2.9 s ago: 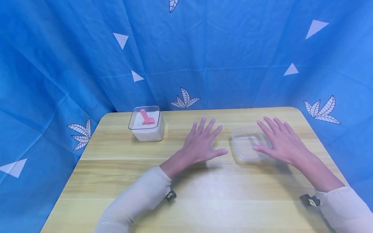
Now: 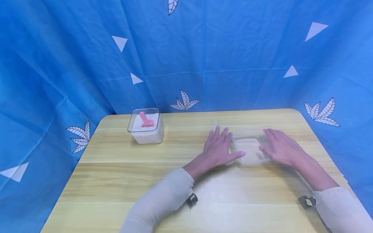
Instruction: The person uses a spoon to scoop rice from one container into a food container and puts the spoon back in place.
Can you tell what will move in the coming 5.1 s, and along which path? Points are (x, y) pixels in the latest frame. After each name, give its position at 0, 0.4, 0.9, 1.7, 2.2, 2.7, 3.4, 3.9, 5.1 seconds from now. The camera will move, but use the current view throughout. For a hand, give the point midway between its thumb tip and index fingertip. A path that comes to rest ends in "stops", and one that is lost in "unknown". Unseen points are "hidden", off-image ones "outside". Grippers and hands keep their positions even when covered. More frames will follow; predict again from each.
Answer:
clear plastic food container: (249, 147) (249, 147) (250, 146) (248, 146) (242, 146) (232, 147) (227, 147) (222, 146) (213, 145)
left hand: (236, 143) (236, 142) (234, 147) (230, 146) (225, 146) (217, 146) (209, 145) (205, 144) (196, 144)
right hand: (261, 138) (262, 139) (264, 140) (262, 140) (256, 141) (247, 142) (240, 142) (235, 141) (227, 140)

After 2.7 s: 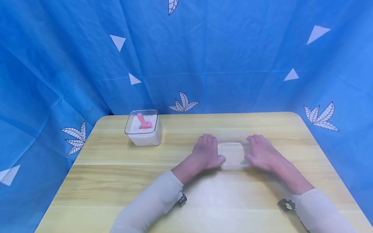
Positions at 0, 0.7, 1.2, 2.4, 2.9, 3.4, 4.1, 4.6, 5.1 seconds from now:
clear plastic food container: (231, 151) (226, 151) (222, 149) (212, 148) (209, 147) (205, 147) stops
left hand: (216, 149) (208, 148) (204, 147) (195, 147) (191, 147) (187, 147) (189, 143) (189, 139) (179, 132)
right hand: (246, 145) (239, 145) (235, 144) (226, 143) (222, 143) (218, 143) (219, 144) stops

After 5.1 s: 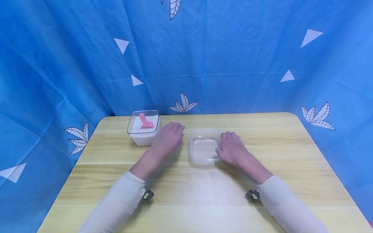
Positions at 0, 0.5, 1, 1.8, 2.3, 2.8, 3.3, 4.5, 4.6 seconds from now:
pink plastic scoop: (146, 122) (146, 122) (146, 122) (146, 122) (154, 122) (153, 123) (152, 123) (146, 120) (146, 121)
left hand: (180, 131) (167, 128) (156, 125) (143, 121) (142, 121) (141, 124) (143, 125) (133, 124) (132, 123)

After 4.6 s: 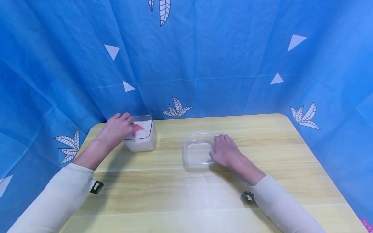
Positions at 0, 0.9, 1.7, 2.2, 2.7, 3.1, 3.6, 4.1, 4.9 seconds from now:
pink plastic scoop: (137, 128) (134, 130) (131, 131) (130, 132) (130, 131) (130, 129) (132, 130) (134, 128) (144, 127)
left hand: (125, 129) (123, 130) (122, 133) (124, 134) (119, 133) (117, 134) (118, 135) (121, 134) (133, 133)

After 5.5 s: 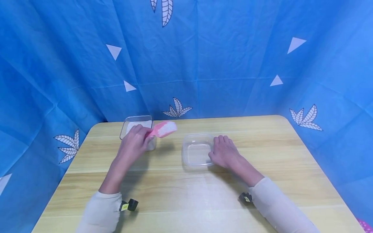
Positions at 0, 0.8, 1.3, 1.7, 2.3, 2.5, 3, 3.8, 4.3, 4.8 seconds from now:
pink plastic scoop: (162, 129) (177, 134) (187, 138) (192, 141) (193, 142) (193, 142) (191, 142) (188, 138) (182, 132) (168, 125)
left hand: (149, 134) (166, 137) (175, 139) (181, 142) (182, 141) (181, 140) (180, 141) (174, 136) (166, 132) (153, 128)

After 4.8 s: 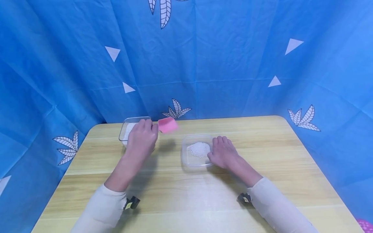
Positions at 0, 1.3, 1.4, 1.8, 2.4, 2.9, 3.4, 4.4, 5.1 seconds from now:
pink plastic scoop: (167, 126) (136, 124) (135, 125) (133, 129) (135, 132) (140, 130) (142, 130) (140, 131) (139, 131)
left hand: (152, 129) (122, 129) (121, 130) (120, 133) (122, 132) (129, 131) (132, 131) (130, 135) (127, 135)

